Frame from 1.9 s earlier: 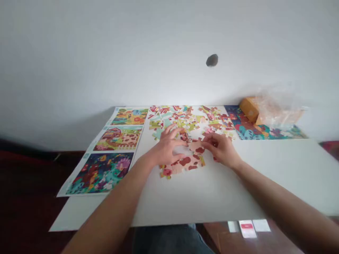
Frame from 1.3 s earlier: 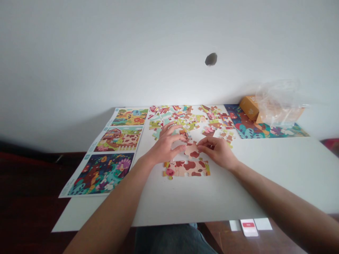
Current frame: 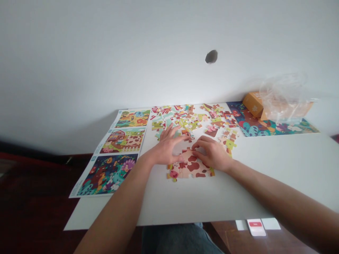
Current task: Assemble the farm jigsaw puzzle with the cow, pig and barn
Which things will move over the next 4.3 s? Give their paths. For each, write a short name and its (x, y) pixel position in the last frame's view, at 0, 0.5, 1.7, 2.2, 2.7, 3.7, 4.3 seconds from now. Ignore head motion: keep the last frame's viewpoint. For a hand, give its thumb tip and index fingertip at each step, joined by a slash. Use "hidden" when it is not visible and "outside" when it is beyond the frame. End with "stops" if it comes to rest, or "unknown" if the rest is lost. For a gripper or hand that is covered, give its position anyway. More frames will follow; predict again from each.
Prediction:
joined puzzle section with pig and cow: (190, 169) (190, 169) (187, 168) (190, 162) stops
cow-spotted puzzle piece: (190, 157) (190, 158) (192, 176) (192, 183) (192, 185) (196, 180) (196, 181)
left hand: (185, 161)/(190, 139) (184, 161)/(188, 138) (184, 161)/(189, 139) (185, 160)/(188, 144) (184, 159)/(190, 150) (185, 160)/(191, 155) (185, 161)/(191, 156)
right hand: (194, 152)/(193, 149) (192, 162)/(186, 152) (194, 191)/(187, 170) (204, 149)/(203, 146) (196, 200)/(195, 174) (197, 194)/(198, 171) (197, 192)/(201, 174)

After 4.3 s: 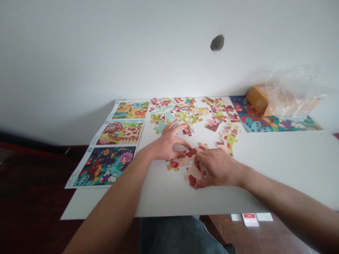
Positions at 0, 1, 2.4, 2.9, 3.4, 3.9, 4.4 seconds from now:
cow-spotted puzzle piece: (194, 176) (196, 177) (195, 184) (193, 181) (201, 172) (201, 170) (201, 169)
right hand: (196, 186)/(200, 168) (198, 184)/(202, 170) (206, 189)/(199, 174) (198, 192)/(197, 169) (205, 181)/(203, 160) (206, 177)/(205, 159) (205, 176)/(205, 160)

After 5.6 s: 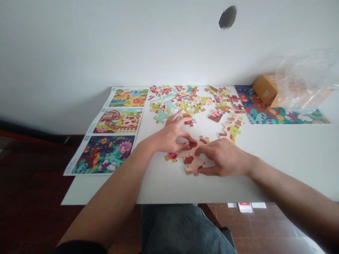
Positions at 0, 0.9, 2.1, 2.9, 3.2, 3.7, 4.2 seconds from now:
left hand: (188, 147)/(193, 144) (187, 146)/(194, 144) (187, 146)/(195, 143) (188, 147)/(195, 144) (188, 151)/(194, 145) (188, 151)/(194, 144) (186, 134)/(192, 132)
right hand: (201, 169)/(198, 157) (199, 170)/(194, 157) (198, 170)/(199, 159) (195, 169)/(194, 160) (200, 157)/(197, 149) (218, 140)/(209, 140) (253, 108)/(248, 104)

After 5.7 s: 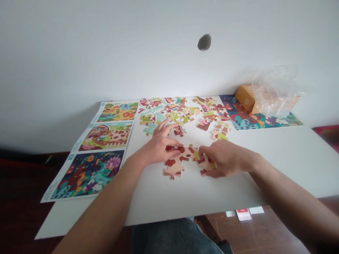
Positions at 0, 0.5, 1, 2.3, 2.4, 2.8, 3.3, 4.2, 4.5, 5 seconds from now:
cow-spotted puzzle piece with green edge: (206, 164) (192, 168) (191, 169) (193, 170) stops
lime green puzzle piece: (220, 135) (220, 135) (220, 135) (220, 135) (220, 135) (220, 135) (220, 135) (220, 135) (218, 136) (215, 145)
left hand: (180, 151)/(180, 149) (181, 155)/(177, 151) (181, 155)/(175, 152) (188, 162)/(191, 144) (188, 164)/(191, 145) (183, 156)/(189, 143) (173, 152)/(177, 145) (177, 154)/(175, 149) (173, 153)/(168, 149) (173, 152)/(168, 149)
right hand: (205, 175)/(202, 161) (193, 178)/(191, 161) (194, 178)/(191, 163) (194, 164)/(200, 160) (195, 163)/(200, 159) (194, 159)/(205, 157) (210, 136)/(215, 138) (214, 126)/(213, 126) (218, 139)/(224, 133) (224, 126)/(229, 125)

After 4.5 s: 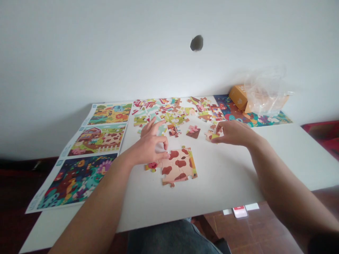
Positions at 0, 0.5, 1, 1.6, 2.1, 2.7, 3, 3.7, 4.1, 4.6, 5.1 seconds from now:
joined puzzle section with pig and cow: (172, 156) (172, 156) (172, 156) (172, 156) (172, 156) (172, 156) (172, 156) (182, 155) stops
cow-spotted puzzle piece: (170, 174) (170, 174) (170, 174) (170, 174) (170, 174) (170, 174) (170, 174) (181, 170) (183, 167) stops
cow-spotted puzzle piece with green edge: (188, 170) (188, 170) (188, 170) (188, 170) (188, 170) (188, 170) (188, 170) (198, 165) stops
lime green puzzle piece: (213, 136) (209, 145) (209, 145) (209, 145) (209, 145) (209, 145) (209, 145) hidden hidden hidden hidden
puzzle piece with white fence: (216, 126) (216, 126) (219, 127) (188, 146) (179, 148) (175, 154) (167, 163) (164, 171) (166, 169) (167, 170) (166, 175)
left hand: (168, 154)/(163, 151) (168, 154)/(163, 151) (167, 155)/(161, 150) (169, 156)/(169, 152) (173, 145)/(171, 149) (171, 145)/(168, 149) (175, 148)/(170, 151) (180, 165)/(182, 163) (173, 161)/(170, 158) (175, 171)/(175, 162) (176, 170)/(171, 163)
right hand: (213, 140)/(219, 133) (218, 126)/(223, 125) (216, 130)/(224, 124) (191, 144)/(185, 135) (191, 141)/(188, 139) (189, 152)/(181, 150) (186, 168)/(174, 167) (196, 167)/(184, 158) (197, 164)/(186, 154) stops

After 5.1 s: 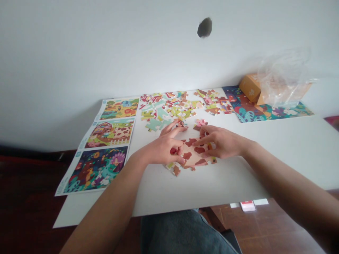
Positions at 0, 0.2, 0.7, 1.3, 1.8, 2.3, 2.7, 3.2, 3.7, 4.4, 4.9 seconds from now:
puzzle piece with white fence: (174, 167) (175, 166) (176, 165) (184, 159) (189, 145) (195, 142) (195, 144) (195, 143) (195, 143) (195, 145) (193, 137)
left hand: (184, 162)/(178, 156) (184, 161)/(183, 155) (185, 162)/(180, 153) (190, 163)/(183, 154) (191, 143)/(188, 140) (187, 144)/(193, 136) (187, 146)/(195, 139) (187, 146)/(194, 137) (187, 146)/(195, 137) (187, 148)/(196, 140) (184, 138)/(190, 129)
right hand: (204, 155)/(193, 147) (205, 155)/(193, 147) (204, 154)/(193, 148) (204, 154)/(195, 148) (198, 150)/(199, 151) (201, 139)/(204, 144) (201, 140)/(204, 145) (201, 139)/(204, 144) (202, 138)/(205, 143) (200, 139)/(203, 146) (203, 131)/(207, 139)

